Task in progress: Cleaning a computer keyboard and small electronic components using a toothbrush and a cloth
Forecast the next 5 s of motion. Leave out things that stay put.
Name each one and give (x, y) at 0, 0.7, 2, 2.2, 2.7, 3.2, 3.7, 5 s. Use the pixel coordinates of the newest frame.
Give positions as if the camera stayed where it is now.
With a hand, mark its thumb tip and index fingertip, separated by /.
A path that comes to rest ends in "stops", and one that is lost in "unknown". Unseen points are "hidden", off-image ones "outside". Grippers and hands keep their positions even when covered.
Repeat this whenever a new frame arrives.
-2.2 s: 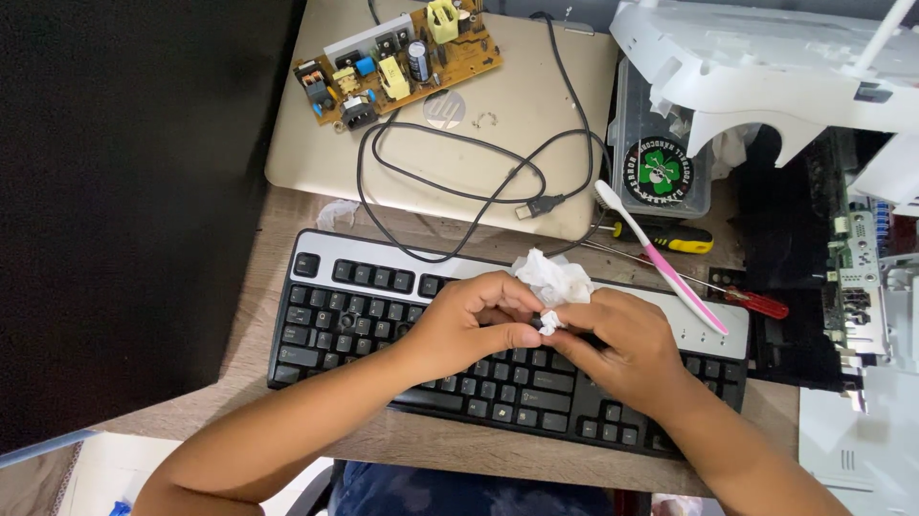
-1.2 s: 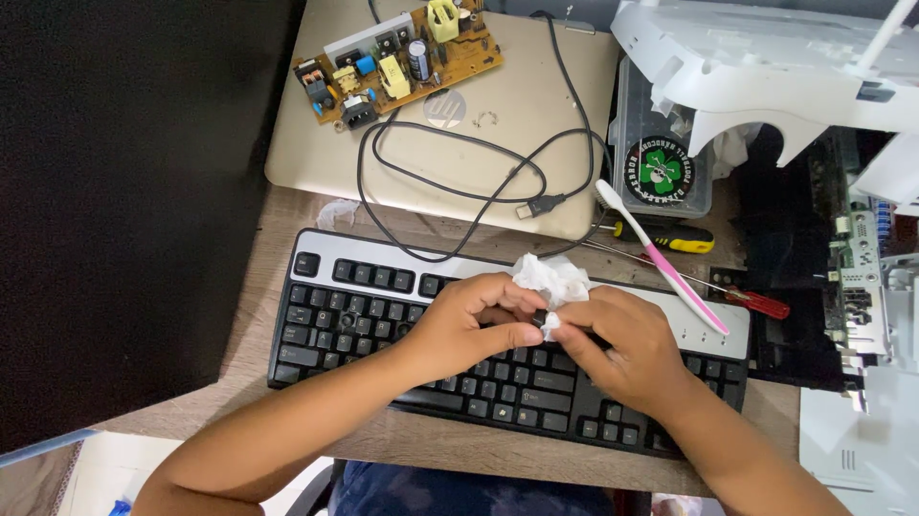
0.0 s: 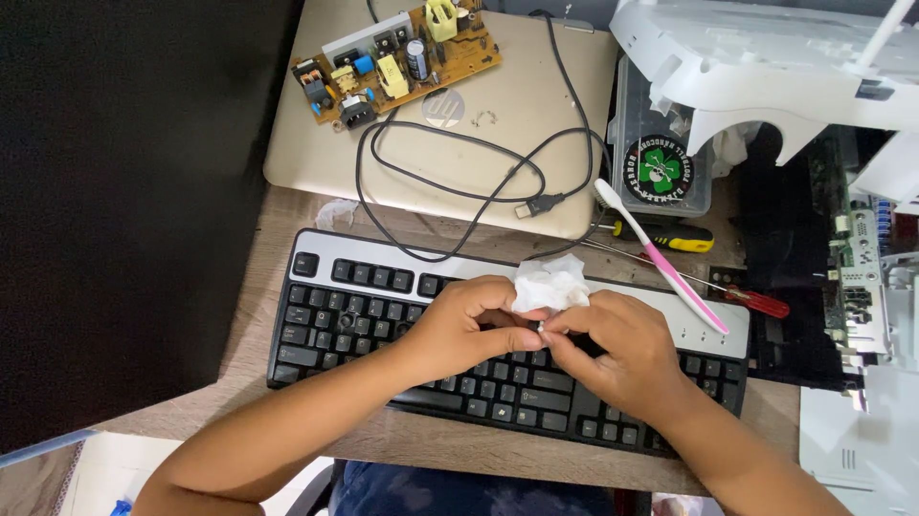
crumpled white wipe: (550, 287) (588, 186) (549, 206) stops
black keycap: (537, 325) (537, 310) (552, 317) (555, 322) (382, 322) (332, 323) hidden hidden
left hand: (545, 341)/(528, 326) (534, 324)/(539, 293) (531, 343)/(531, 327) (516, 396)/(539, 323) (299, 376)/(286, 340) (305, 372)/(303, 341) (305, 366)/(295, 328) (352, 407)/(322, 320)
right hand: (548, 331)/(553, 328) (586, 278)/(587, 259) (542, 346)/(541, 312) (558, 345)/(556, 315) (370, 342)/(347, 324) (324, 335)/(314, 332) (317, 334)/(309, 327) (324, 364)/(311, 331)

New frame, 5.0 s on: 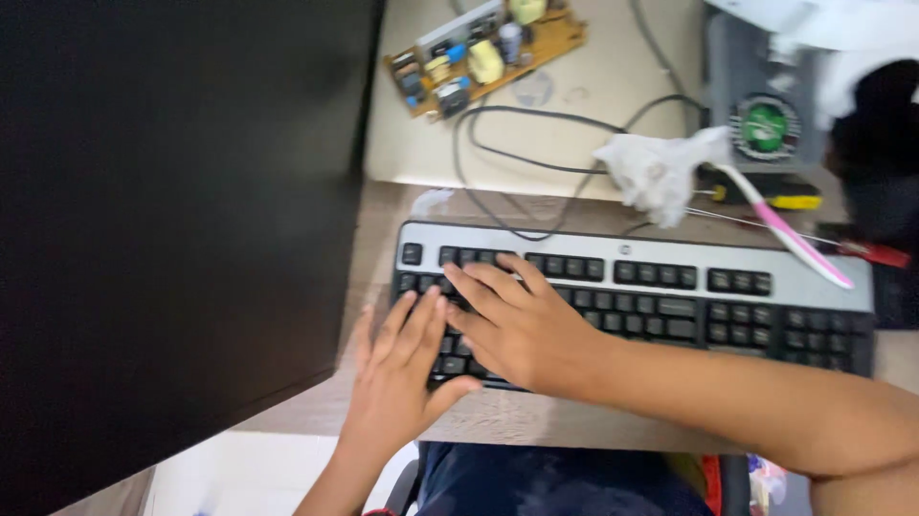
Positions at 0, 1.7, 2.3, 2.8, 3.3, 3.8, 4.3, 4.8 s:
red-handled screwdriver: (844, 247) hidden (593, 280) (487, 333) hidden hidden hidden hidden
black keycap: (442, 330) (442, 330) (442, 330) (442, 330) hidden hidden hidden (420, 300)
left hand: (481, 385)/(444, 302) (524, 400)/(464, 315) (531, 405)/(470, 313) (439, 332)/(434, 292) (456, 321)/(462, 272) (455, 315)/(463, 271) (449, 315)/(463, 277) (417, 301)/(419, 282)

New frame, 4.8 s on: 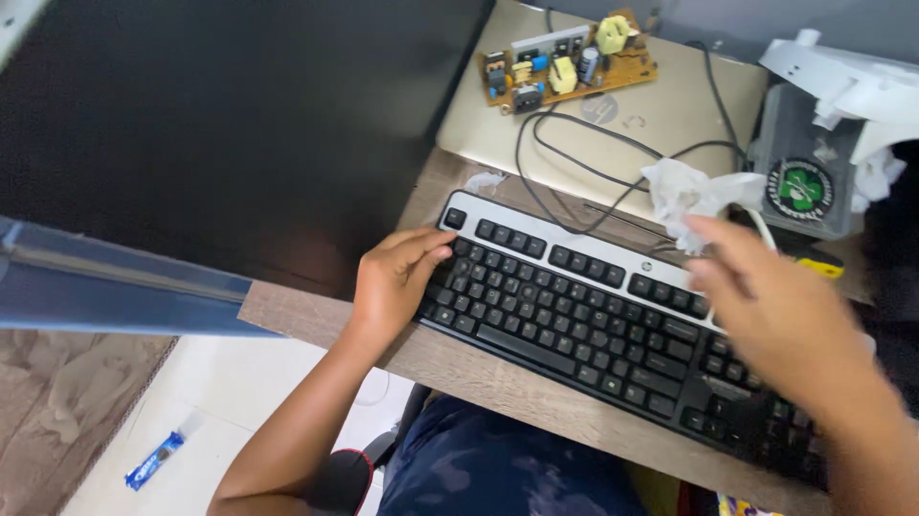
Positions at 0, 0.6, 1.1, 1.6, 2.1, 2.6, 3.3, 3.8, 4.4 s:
pink and white toothbrush: (764, 234) (764, 234) (802, 244) (893, 255) (532, 259) (498, 254) (504, 261) (506, 255) (519, 250)
red-handled screwdriver: hidden (831, 251) (775, 266) stops
black keycap: (448, 251) (441, 269) (425, 267) (425, 267) hidden hidden hidden hidden hidden
left hand: (445, 251)/(452, 235) (432, 278)/(438, 260) (426, 280)/(419, 253) (425, 278)/(416, 256) (464, 337)/(476, 325) (463, 328)/(477, 316) stops
right hand: (699, 270)/(682, 220) (828, 271)/(829, 236) (771, 273)/(782, 241) (878, 288)/(864, 258) (589, 329)/(549, 277) (562, 313)/(505, 282) (550, 318)/(506, 280) (557, 311)/(508, 274) (559, 311)/(511, 273)

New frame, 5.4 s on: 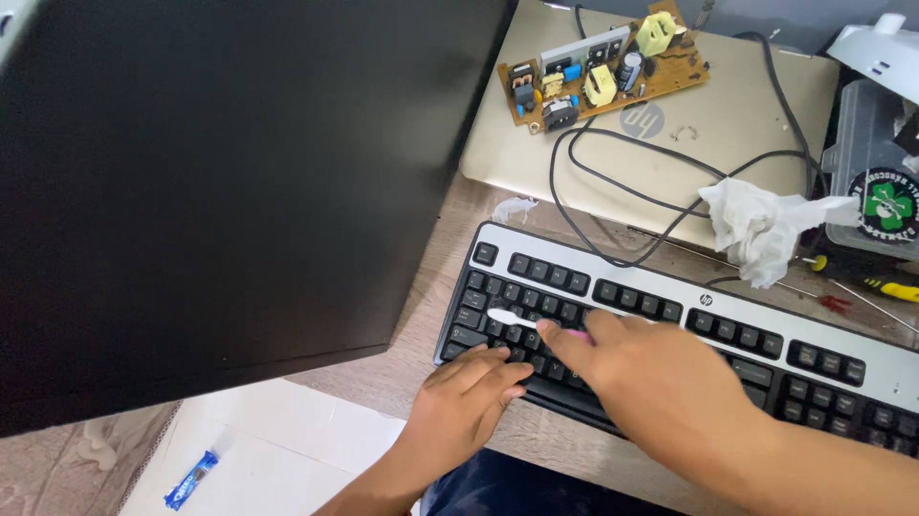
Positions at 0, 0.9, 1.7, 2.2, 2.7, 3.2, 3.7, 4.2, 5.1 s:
right hand: (599, 366)/(549, 327) (606, 371)/(552, 324) (593, 358)/(553, 319) (596, 357)/(552, 320) (600, 367)/(553, 325) (586, 370)/(543, 331) (538, 336)/(563, 355) (579, 349)/(551, 315) (624, 365)/(563, 324)

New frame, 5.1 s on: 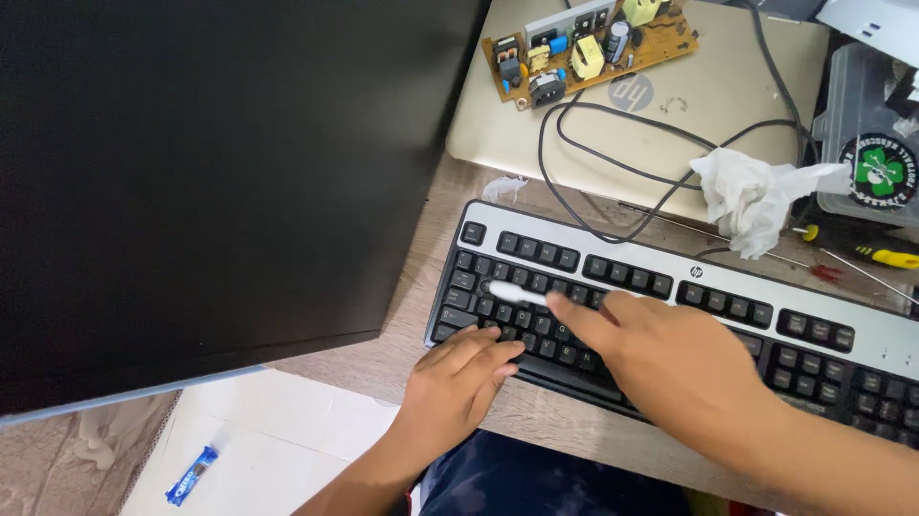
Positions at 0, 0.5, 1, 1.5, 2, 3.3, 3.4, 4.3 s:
pink and white toothbrush: (577, 308) (566, 300) (565, 302) (569, 305) (568, 315) (567, 310) (585, 301) (805, 283)
left hand: (509, 367)/(517, 349) (508, 367)/(516, 349) (507, 367)/(515, 348) (506, 369)/(516, 349) (507, 370)/(516, 349) (509, 371)/(519, 352) (509, 372)/(520, 352) (681, 226)/(692, 203)
right hand: (618, 340)/(556, 302) (601, 337)/(541, 301) (579, 327)/(539, 298) (594, 336)/(542, 301) (585, 343)/(541, 307) (582, 333)/(541, 304) (592, 322)/(573, 297) (825, 290)/(788, 243)

